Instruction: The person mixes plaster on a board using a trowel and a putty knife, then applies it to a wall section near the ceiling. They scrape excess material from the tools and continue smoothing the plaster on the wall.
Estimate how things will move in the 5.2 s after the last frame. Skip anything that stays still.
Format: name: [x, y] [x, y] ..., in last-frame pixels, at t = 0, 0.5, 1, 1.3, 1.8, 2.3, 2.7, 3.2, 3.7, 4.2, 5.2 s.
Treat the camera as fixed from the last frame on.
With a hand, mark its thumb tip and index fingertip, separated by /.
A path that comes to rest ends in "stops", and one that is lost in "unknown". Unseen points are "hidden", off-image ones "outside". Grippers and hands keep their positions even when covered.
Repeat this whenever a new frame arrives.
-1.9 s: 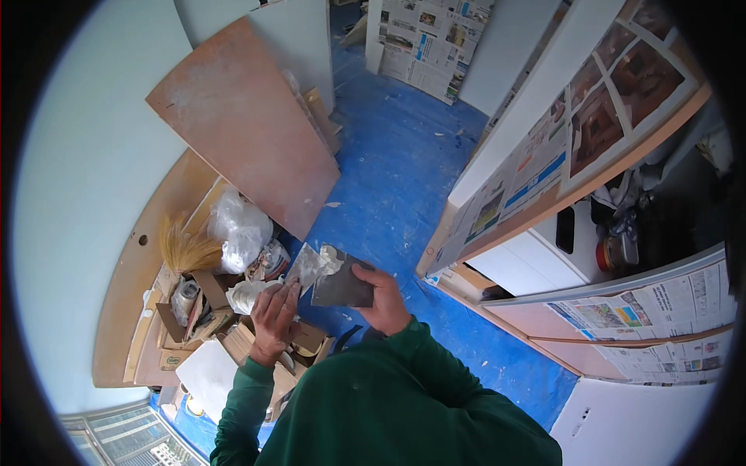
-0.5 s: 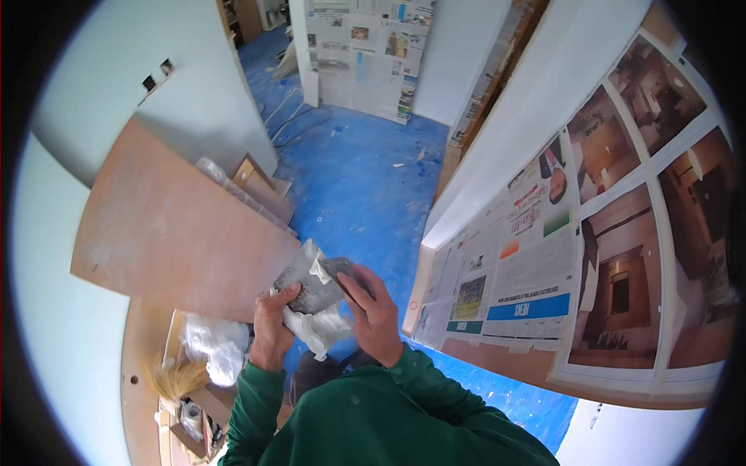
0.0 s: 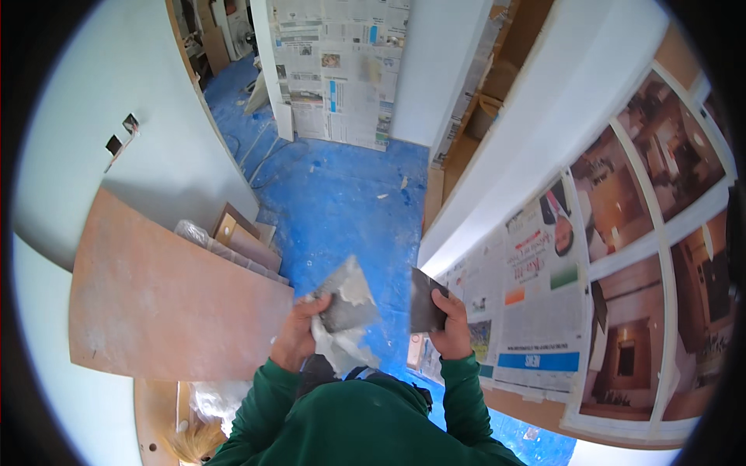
metal blade loaded with plaster, with white rag: [345, 301] [330, 214] [342, 144] [341, 113] [346, 83] [306, 95] [319, 104] [313, 107] [321, 84] [317, 80] [312, 66]
dark rectangular scraper blade: [428, 302] [380, 262] [368, 140] [389, 114] [356, 70] [310, 83] [315, 96] [308, 102] [319, 82] [316, 79] [312, 67]
newspaper-covered door: [338, 64] [338, 64] [338, 64] [338, 64] [338, 64] [338, 64] [338, 64] [349, 10] [364, 20] [361, 26] [343, 36]
left hand: [330, 295]/[345, 289] [316, 205]/[329, 206] [330, 141]/[337, 142] [331, 113]/[339, 114] [337, 84]/[343, 85] [305, 97]/[302, 97] [315, 104]/[315, 108] [312, 107]/[312, 110] [316, 79]/[315, 84] [313, 73]/[313, 80] [310, 59]/[311, 67]
right hand: [437, 294]/[429, 286] [383, 239]/[380, 237] [368, 145]/[370, 136] [394, 114]/[395, 113] [389, 74]/[381, 83] [444, 51]/[443, 50] [408, 52]/[409, 47] [398, 45]/[403, 45] [402, 37]/[407, 37] [398, 38]/[405, 38] [394, 42]/[405, 36]

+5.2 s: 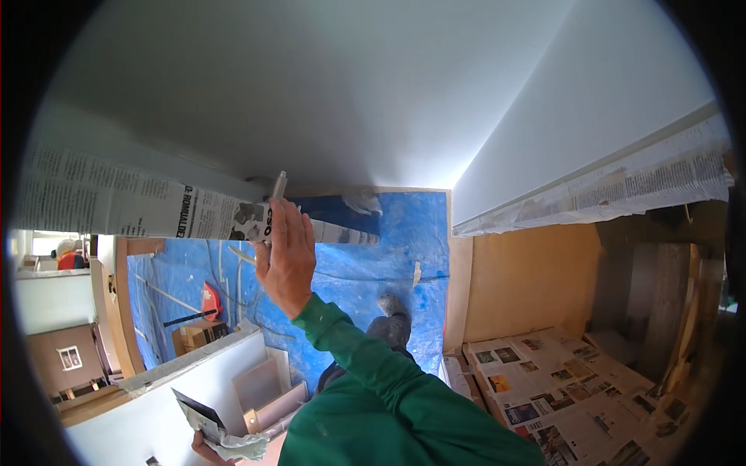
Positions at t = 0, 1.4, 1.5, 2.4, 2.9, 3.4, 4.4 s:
metal blade loaded with plaster, with white rag: [203, 424] [208, 401] [205, 389] [254, 368] [331, 463] outside [392, 436]
dark rectangular scraper blade: [200, 409] [209, 385] [211, 376] [278, 373] outside [360, 431] [387, 445]
newspaper-covered door: [175, 210] [170, 160] [164, 142] [312, 310] stops
left hand: [196, 432]/[203, 422] [190, 393]/[200, 392] [191, 383]/[199, 381] [239, 364]/[257, 353] [326, 463]/[341, 458] outside/[382, 462] [396, 434]/[396, 432]
right hand: [259, 241]/[275, 202] [267, 206]/[288, 170] [265, 197]/[288, 160] [309, 415]/[307, 396] outside [342, 398]/[343, 391] [387, 395]/[390, 393]

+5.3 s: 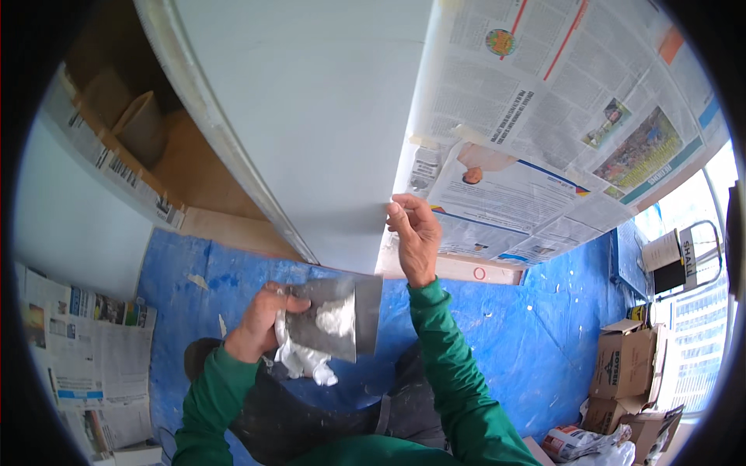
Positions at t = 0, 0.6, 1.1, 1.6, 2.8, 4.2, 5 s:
metal blade loaded with plaster, with white rag: [322, 318] [359, 299] [334, 279] [334, 276] [334, 276] [207, 224] [300, 261]
dark rectangular scraper blade: [366, 315] [408, 278] [442, 312] [391, 307] [421, 308] [344, 214] [352, 294]
left hand: [307, 302]/[320, 295] [343, 285]/[354, 267] [314, 268]/[326, 257] [324, 277]/[332, 268] [319, 270]/[325, 264] [176, 233]/[182, 217] [269, 248]/[285, 238]
right hand: [395, 207]/[396, 202] [410, 292]/[409, 274] [452, 331]/[447, 312] [407, 338]/[377, 314] [435, 343]/[406, 314] [316, 238]/[354, 208] [356, 309]/[351, 279]

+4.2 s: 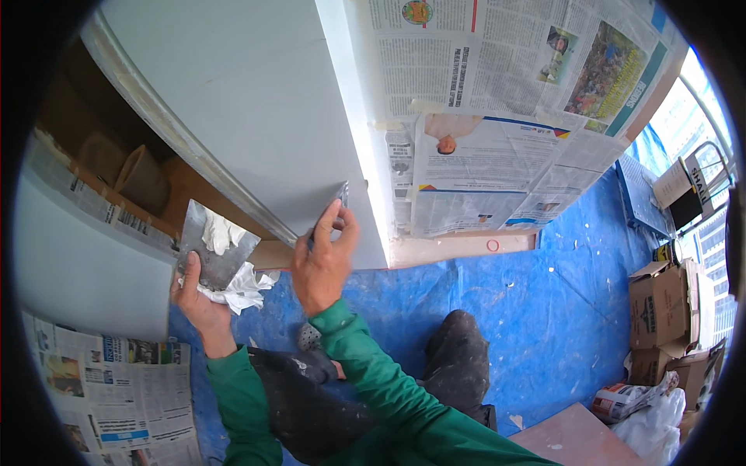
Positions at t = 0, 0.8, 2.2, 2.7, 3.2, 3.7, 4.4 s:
metal blade loaded with plaster, with white rag: [214, 245] [302, 260] [264, 278] [266, 278] [324, 282] [300, 261] [298, 273]
dark rectangular scraper blade: [333, 210] [348, 278] [381, 189] [375, 193] [379, 291] [395, 216] [394, 252]
left hand: [188, 257]/[192, 244] [271, 254]/[285, 243] [240, 270]/[250, 260] [241, 270]/[251, 260] [300, 272]/[315, 262] [275, 255]/[291, 246] [278, 263]/[295, 253]
right hand: [313, 237]/[340, 201] [355, 291]/[343, 263] [387, 172]/[386, 166] [378, 175]/[374, 172] [383, 258]/[363, 254] [405, 200]/[394, 198] [403, 230]/[390, 231]

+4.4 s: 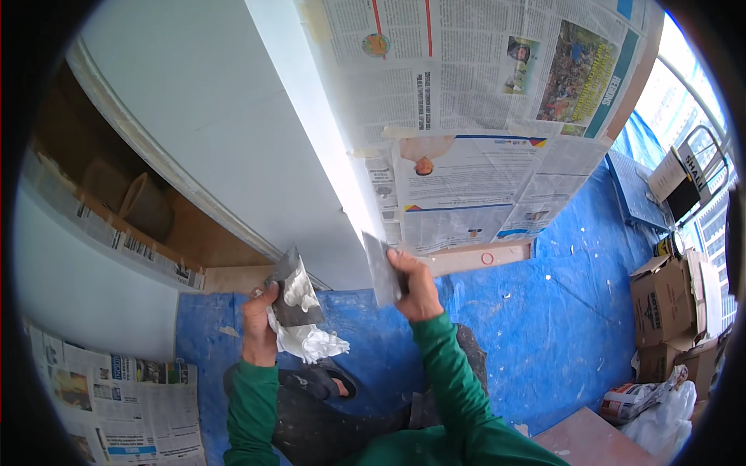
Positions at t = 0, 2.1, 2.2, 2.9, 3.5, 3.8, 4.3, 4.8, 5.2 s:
metal blade loaded with plaster, with white rag: [294, 292] [236, 273] [236, 273] [291, 271] [263, 267] [261, 274] [273, 293] [332, 299] [311, 301]
dark rectangular scraper blade: [384, 270] [317, 239] [315, 239] [379, 295] [386, 304] [410, 320] [392, 340] [364, 297] [388, 331]
left hand: [275, 283]/[291, 274] [210, 270]/[221, 259] [211, 271]/[222, 259] [270, 271]/[276, 265] [243, 274]/[244, 266] [237, 277]/[239, 267] [252, 287]/[258, 275] [312, 295]/[323, 286] [291, 297]/[302, 285]
right hand: [390, 249]/[379, 250] [314, 255]/[323, 235] [313, 254]/[321, 234] [397, 327]/[364, 304] [398, 328]/[382, 310] [416, 329]/[412, 314] [402, 339]/[394, 332] [370, 332]/[365, 303] [398, 340]/[394, 326]

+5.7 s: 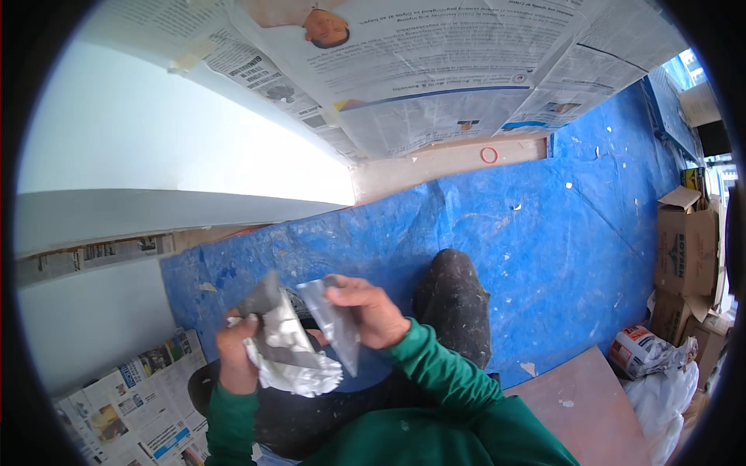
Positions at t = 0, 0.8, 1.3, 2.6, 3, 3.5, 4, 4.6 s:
metal blade loaded with plaster, with white rag: [275, 322] [297, 285] [227, 318] [211, 318] [216, 312] stops
dark rectangular scraper blade: [332, 320] [344, 306] [372, 224] [386, 263] [379, 228] [345, 194] [346, 190] [347, 188]
blue tarp: [390, 245] [390, 245] [390, 245] [360, 289] [404, 218] stops
left hand: [248, 318]/[263, 299] [274, 287]/[283, 273] [201, 327]/[207, 298] [185, 325]/[192, 298] [193, 319]/[196, 294] [193, 320]/[195, 305] [198, 319]/[198, 305] [201, 319]/[202, 298]
right hand: [329, 285]/[315, 286] [346, 314]/[339, 292] [373, 219]/[375, 214] [378, 249]/[380, 247] [382, 216]/[382, 216] [346, 198]/[351, 191] [351, 192]/[352, 178] [351, 189]/[352, 180]

